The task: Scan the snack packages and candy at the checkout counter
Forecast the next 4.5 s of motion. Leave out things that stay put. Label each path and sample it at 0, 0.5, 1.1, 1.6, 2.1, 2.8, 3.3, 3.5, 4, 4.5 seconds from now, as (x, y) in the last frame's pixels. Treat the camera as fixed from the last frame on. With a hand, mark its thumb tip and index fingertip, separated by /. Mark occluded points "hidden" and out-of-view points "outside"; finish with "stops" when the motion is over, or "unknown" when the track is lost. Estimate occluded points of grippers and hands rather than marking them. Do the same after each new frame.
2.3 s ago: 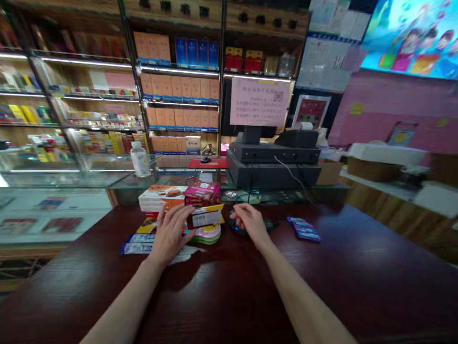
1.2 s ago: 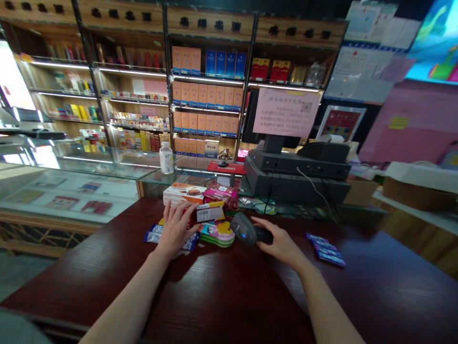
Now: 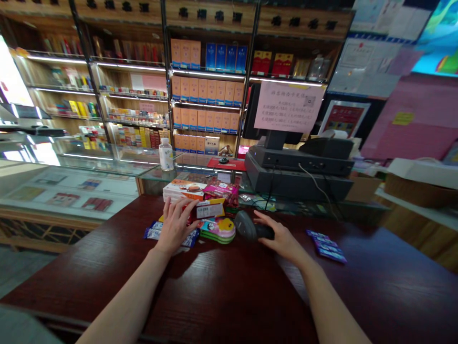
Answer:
yellow and brown snack box: (208, 209) (209, 209) (227, 225) (227, 230) (215, 217) (184, 217) (177, 219) (177, 217) stops
black handheld barcode scanner: (251, 227) (259, 229) (268, 232) stops
left hand: (197, 218)/(198, 200) (198, 219)/(199, 200) (211, 228)/(217, 213) (213, 229)/(221, 219) (198, 218)/(207, 208) (165, 223)/(166, 207) (157, 226)/(168, 205) (157, 225)/(168, 205) (157, 221)/(173, 203) (158, 221)/(175, 203)
right hand: (260, 238)/(255, 212) (270, 241)/(261, 216) (254, 216)/(242, 221) (242, 228)/(236, 228) (226, 223)/(229, 214) (190, 229)/(195, 203) (184, 230)/(186, 204) (187, 228)/(185, 205) (189, 226)/(188, 204) (189, 225)/(187, 205)

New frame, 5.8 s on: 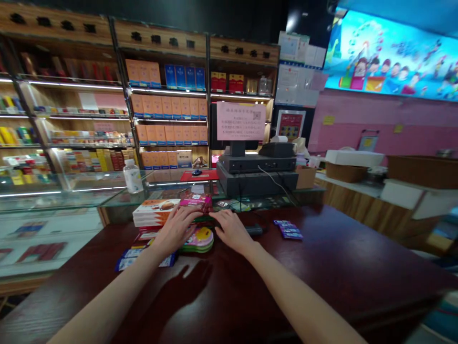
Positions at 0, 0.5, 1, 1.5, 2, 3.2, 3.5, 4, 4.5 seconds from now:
black handheld barcode scanner: (248, 230) (248, 230) (248, 230) (248, 230) (248, 230) (248, 230) (248, 230) (236, 230) (235, 234)
purple candy stick: (283, 223) (283, 223) (283, 223) (273, 227) (274, 221) (218, 225) (211, 228) (204, 227) (197, 226)
left hand: (194, 224)/(203, 216) (231, 226)/(237, 217) (243, 225)/(248, 217) (246, 228)/(251, 220) (242, 228)/(248, 220) (209, 229)/(209, 220) (202, 233)/(202, 227) (194, 231)/(197, 227) (188, 231)/(190, 227)
right hand: (218, 227)/(209, 215) (256, 223)/(250, 211) (273, 224)/(275, 216) (273, 230)/(270, 224) (276, 223)/(271, 211) (228, 227)/(222, 212) (223, 229)/(217, 217) (233, 228)/(227, 213) (244, 237)/(235, 220)

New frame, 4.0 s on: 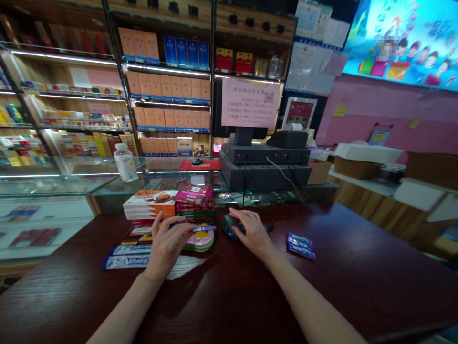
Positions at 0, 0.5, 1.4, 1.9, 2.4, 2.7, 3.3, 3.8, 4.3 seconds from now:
black handheld barcode scanner: (238, 226) (237, 229) (225, 241) (229, 236) (239, 228) (238, 229) (247, 230) stops
purple candy stick: (203, 228) (196, 226) (192, 226) (192, 225) (194, 226) (193, 224) (205, 236) (198, 244) (182, 261)
left hand: (192, 231)/(195, 227) (184, 229)/(187, 225) (181, 227)/(181, 221) (181, 228)/(181, 222) (182, 229)/(182, 223) (183, 229)/(181, 225) (201, 237)/(194, 233) (189, 247)/(191, 235) (177, 263)/(179, 254)
right hand: (236, 227)/(230, 210) (248, 236)/(238, 217) (232, 252)/(227, 217) (238, 244)/(231, 214) (248, 236)/(240, 213) (247, 229)/(237, 212) (220, 238)/(209, 230) (208, 246)/(203, 237) (194, 265)/(187, 256)

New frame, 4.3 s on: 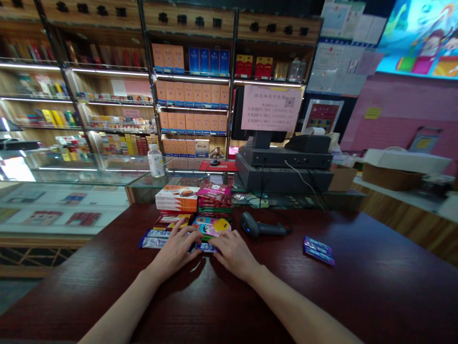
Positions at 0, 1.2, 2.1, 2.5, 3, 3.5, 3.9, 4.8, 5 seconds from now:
purple candy stick: (318, 244) (318, 244) (318, 244) (308, 244) (297, 244) (269, 245) (266, 244) (242, 235) (233, 230)
pair of purple candy sticks: (320, 255) (320, 255) (320, 255) (311, 254) (300, 252) (275, 255) (272, 245) stops
left hand: (200, 249)/(202, 241) (201, 242)/(206, 237) (243, 234)/(249, 231) (258, 238)/(264, 234) (265, 242)/(270, 235) (270, 259)/(269, 246) (263, 256)/(266, 247) (233, 235)/(233, 229) (222, 231)/(222, 225)
right hand: (214, 253)/(209, 244) (229, 239)/(219, 233) (275, 232)/(265, 224) (302, 234)/(294, 225) (297, 237)/(287, 226) (272, 240)/(262, 224) (269, 235)/(260, 221) (258, 242)/(254, 226) (252, 238)/(248, 222)

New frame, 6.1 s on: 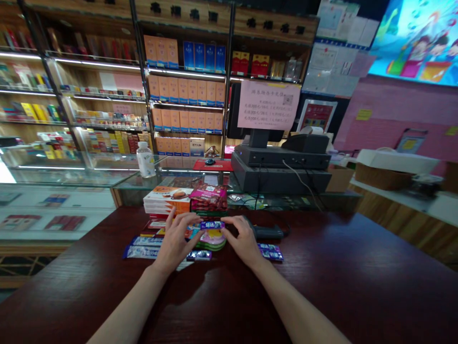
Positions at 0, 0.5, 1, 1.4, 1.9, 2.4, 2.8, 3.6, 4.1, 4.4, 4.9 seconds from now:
black handheld barcode scanner: (260, 231) (260, 231) (260, 231) (260, 231) (260, 231) (260, 231) (252, 231) (247, 222) (225, 234) (221, 235) (227, 243)
purple candy stick: (211, 225) (212, 226) (213, 226) (212, 230) (211, 236) (211, 229) (198, 226) (197, 222) stops
left hand: (201, 230)/(200, 221) (199, 230)/(201, 223) (200, 231)/(204, 220) (202, 232)/(203, 224) (201, 232)/(201, 226) (197, 229)/(201, 225) (184, 223)/(184, 218) (182, 225)/(181, 232) (185, 224)/(187, 222) stops
right hand: (224, 229)/(222, 221) (225, 227)/(222, 224) (225, 225)/(223, 230) (226, 225)/(222, 220) (217, 244)/(212, 229) (226, 231)/(219, 218) (269, 240)/(253, 223) (257, 231)/(247, 214) (238, 242)/(224, 222) (236, 243)/(222, 223) (236, 255)/(226, 223)

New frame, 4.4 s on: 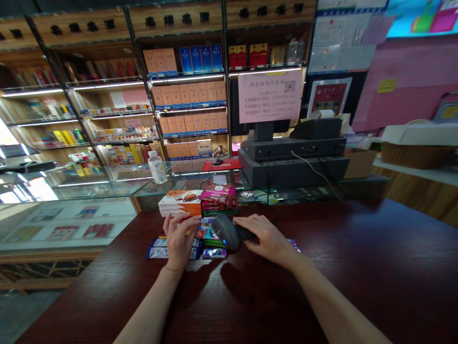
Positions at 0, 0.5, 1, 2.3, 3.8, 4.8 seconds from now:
black handheld barcode scanner: (232, 232) (237, 239) (240, 236) (264, 224) stops
purple candy stick: (207, 221) (207, 220) (208, 221) (214, 224) (216, 239) (213, 250)
left hand: (197, 223)/(199, 222) (196, 223)/(197, 222) (196, 223)/(197, 221) (201, 226)/(203, 226) (206, 241)/(207, 235) (203, 254)/(204, 245)
right hand: (248, 239)/(232, 221) (249, 251)/(235, 220) (251, 247)/(239, 217) (254, 219)/(245, 210) (228, 247)/(225, 239) (224, 254)/(222, 248)

